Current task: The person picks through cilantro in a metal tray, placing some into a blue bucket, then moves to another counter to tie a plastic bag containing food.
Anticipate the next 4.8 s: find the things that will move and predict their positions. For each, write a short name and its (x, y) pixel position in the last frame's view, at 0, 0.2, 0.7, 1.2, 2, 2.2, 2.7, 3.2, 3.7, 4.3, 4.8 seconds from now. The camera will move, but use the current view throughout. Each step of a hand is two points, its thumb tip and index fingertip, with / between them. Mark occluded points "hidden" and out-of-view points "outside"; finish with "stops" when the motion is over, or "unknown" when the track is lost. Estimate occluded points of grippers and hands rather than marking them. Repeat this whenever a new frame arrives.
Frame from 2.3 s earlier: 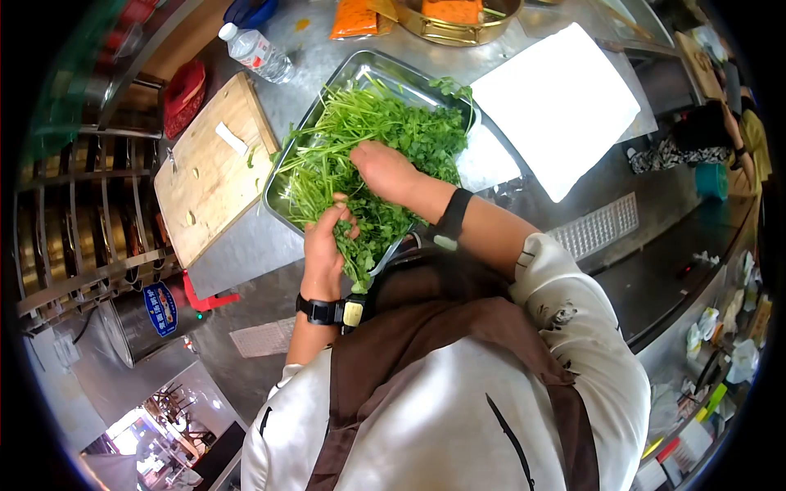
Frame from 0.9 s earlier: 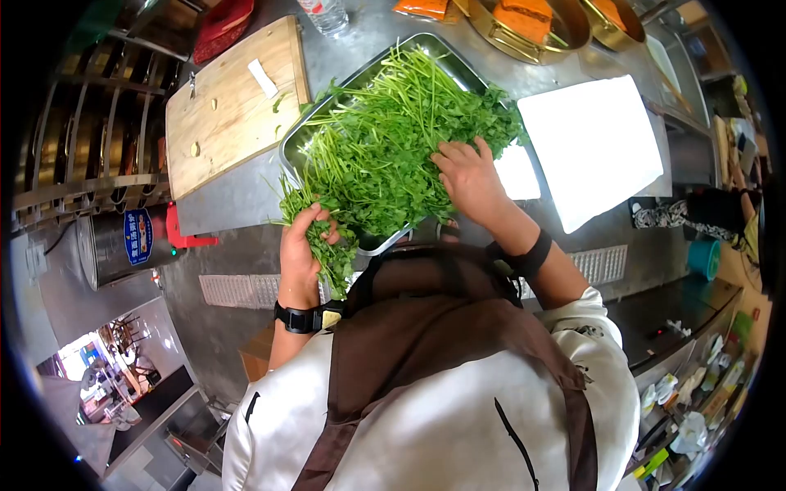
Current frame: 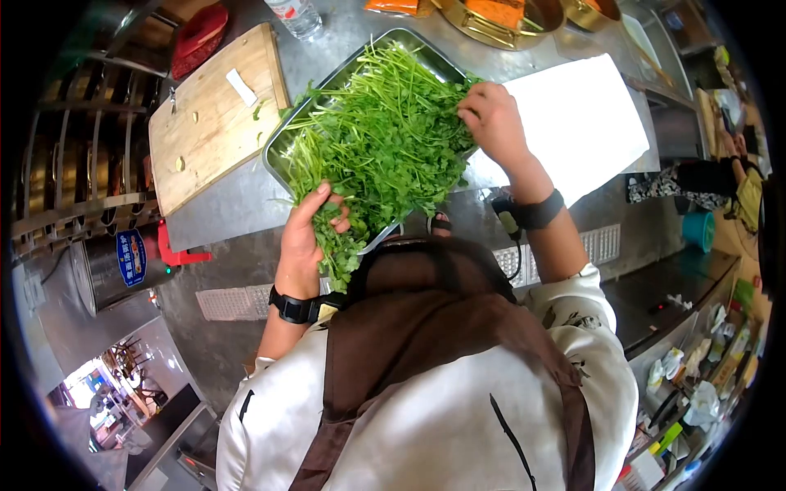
bunch of cilantro sprigs: (332, 227) (355, 222) (398, 208) (380, 220) (352, 235) (354, 236) (378, 226) (401, 207) (386, 209) (371, 215) (366, 224)
left hand: (324, 182)/(327, 184) (354, 169)/(359, 168) (410, 156)/(423, 159) (392, 176)/(402, 182) (348, 184)/(350, 192) (354, 185)/(354, 193) (384, 170)/(393, 168) (402, 149)/(413, 153) (390, 160)/(400, 159) (363, 162)/(374, 162) (360, 170)/(367, 169)
right hand: (468, 108)/(463, 103) (468, 95)/(468, 96) (412, 177)/(405, 157) (419, 169)/(410, 160) (456, 126)/(456, 120) (466, 119)/(466, 116) (487, 95)/(487, 91) (416, 184)/(411, 172) (409, 147)/(402, 139) (417, 133)/(416, 124) (478, 86)/(480, 85)

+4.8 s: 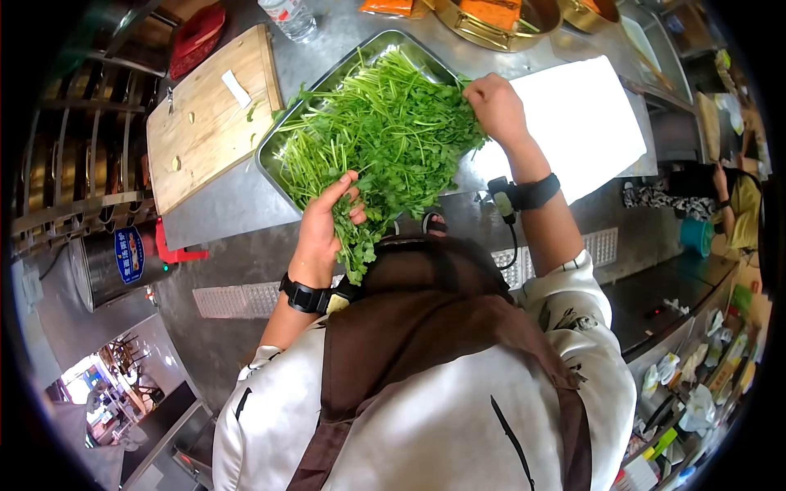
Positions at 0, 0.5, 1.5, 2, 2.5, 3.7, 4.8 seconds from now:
bunch of cilantro sprigs: (351, 227) (364, 218) (357, 218) (347, 225) (275, 207) (271, 167) (607, 232)
left hand: (346, 173)/(354, 172) (362, 160)/(372, 160) (357, 172)/(370, 169) (354, 177)/(366, 182) (243, 175)/(253, 185) (228, 136)/(261, 124) (609, 180)/(626, 210)
right hand: (468, 88)/(470, 87) (478, 66)/(471, 70) (399, 152)/(385, 126) (392, 144)/(383, 136) (398, 166)/(390, 157) (468, 199)/(480, 169) (599, 260)/(644, 225)

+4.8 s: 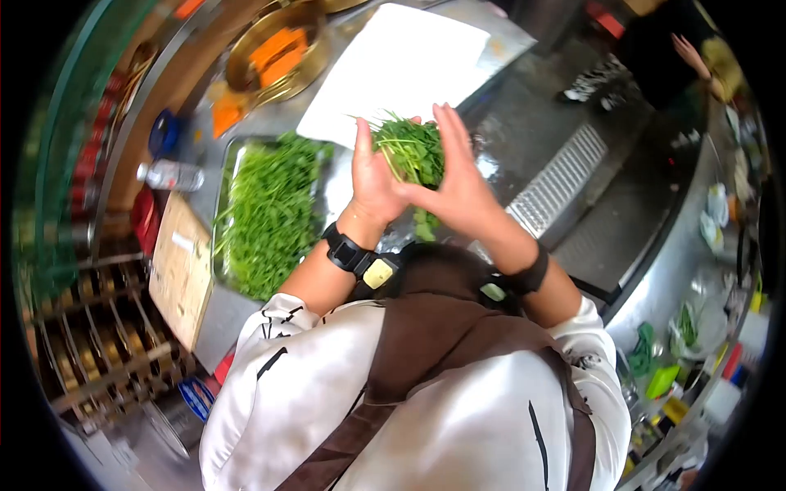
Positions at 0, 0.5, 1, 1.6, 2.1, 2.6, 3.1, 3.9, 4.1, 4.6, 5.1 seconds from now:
bunch of cilantro sprigs: (413, 153) (536, 144) (566, 134) (584, 85) (590, 61) (630, 88) (650, 108) (657, 111) (668, 97) (674, 84) (679, 72)
left hand: (355, 119)/(418, 115) (543, 87)/(585, 128) (540, 48)/(567, 90) (493, 48)/(509, 59) (479, 45)/(486, 41) (489, 5)/(497, 12) (596, 13)/(601, 18) (642, 22)/(642, 22) (648, 19)/(647, 15) (664, 20)/(664, 21) (661, 17)/(662, 19)
right hand: (407, 188)/(445, 108) (575, 135)/(568, 131) (597, 117)/(586, 106) (614, 66)/(603, 55) (611, 36)/(602, 27) (644, 66)/(639, 59) (674, 92)/(670, 87) (683, 93)/(679, 91) (689, 78)/(686, 76) (694, 70)/(691, 68) (696, 59)/(694, 58)

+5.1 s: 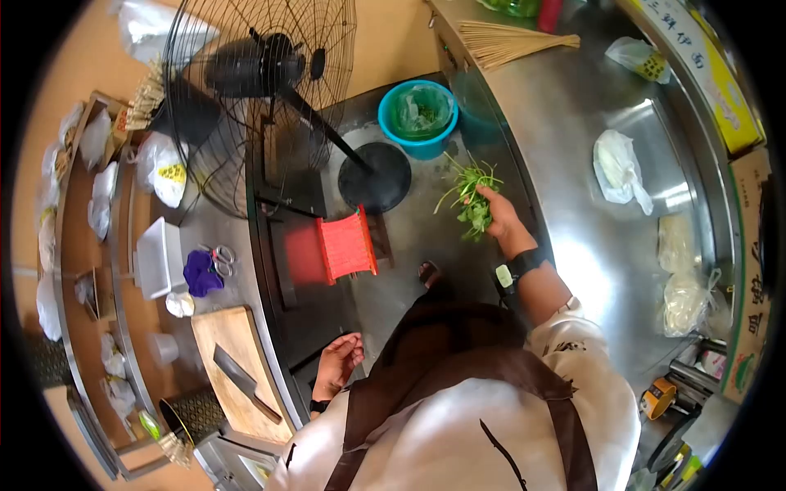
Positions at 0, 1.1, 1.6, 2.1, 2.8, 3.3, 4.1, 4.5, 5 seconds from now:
bunch of cilantro sprigs: (472, 194) (425, 113) (425, 113) (425, 113) hidden hidden hidden hidden hidden
bluish-white knotted plastic bag with yellow print: (610, 458) (610, 458) (610, 458) (610, 458) (610, 458) (610, 458) (622, 455) (629, 449) (623, 445)
white plastic food bag with yellow label: (611, 474) (611, 474) (611, 474) (611, 474) (611, 474) (611, 474) (611, 474) (611, 474) (595, 478)
left hand: (350, 337)/(356, 335) (377, 201)/(362, 216) (344, 252)/(347, 247) (432, 228)/(437, 230) (582, 428)/(577, 425) (594, 470)/(613, 467) (632, 458)/(630, 458) (619, 464)/(628, 453) (602, 488)/(612, 485)
right hand: (477, 182)/(469, 184) (432, 86)/(444, 91) (433, 151)/(435, 156) (538, 248)/(531, 259) (565, 473)/(555, 470) (578, 489)/(580, 488) outside outside outside/(601, 487)

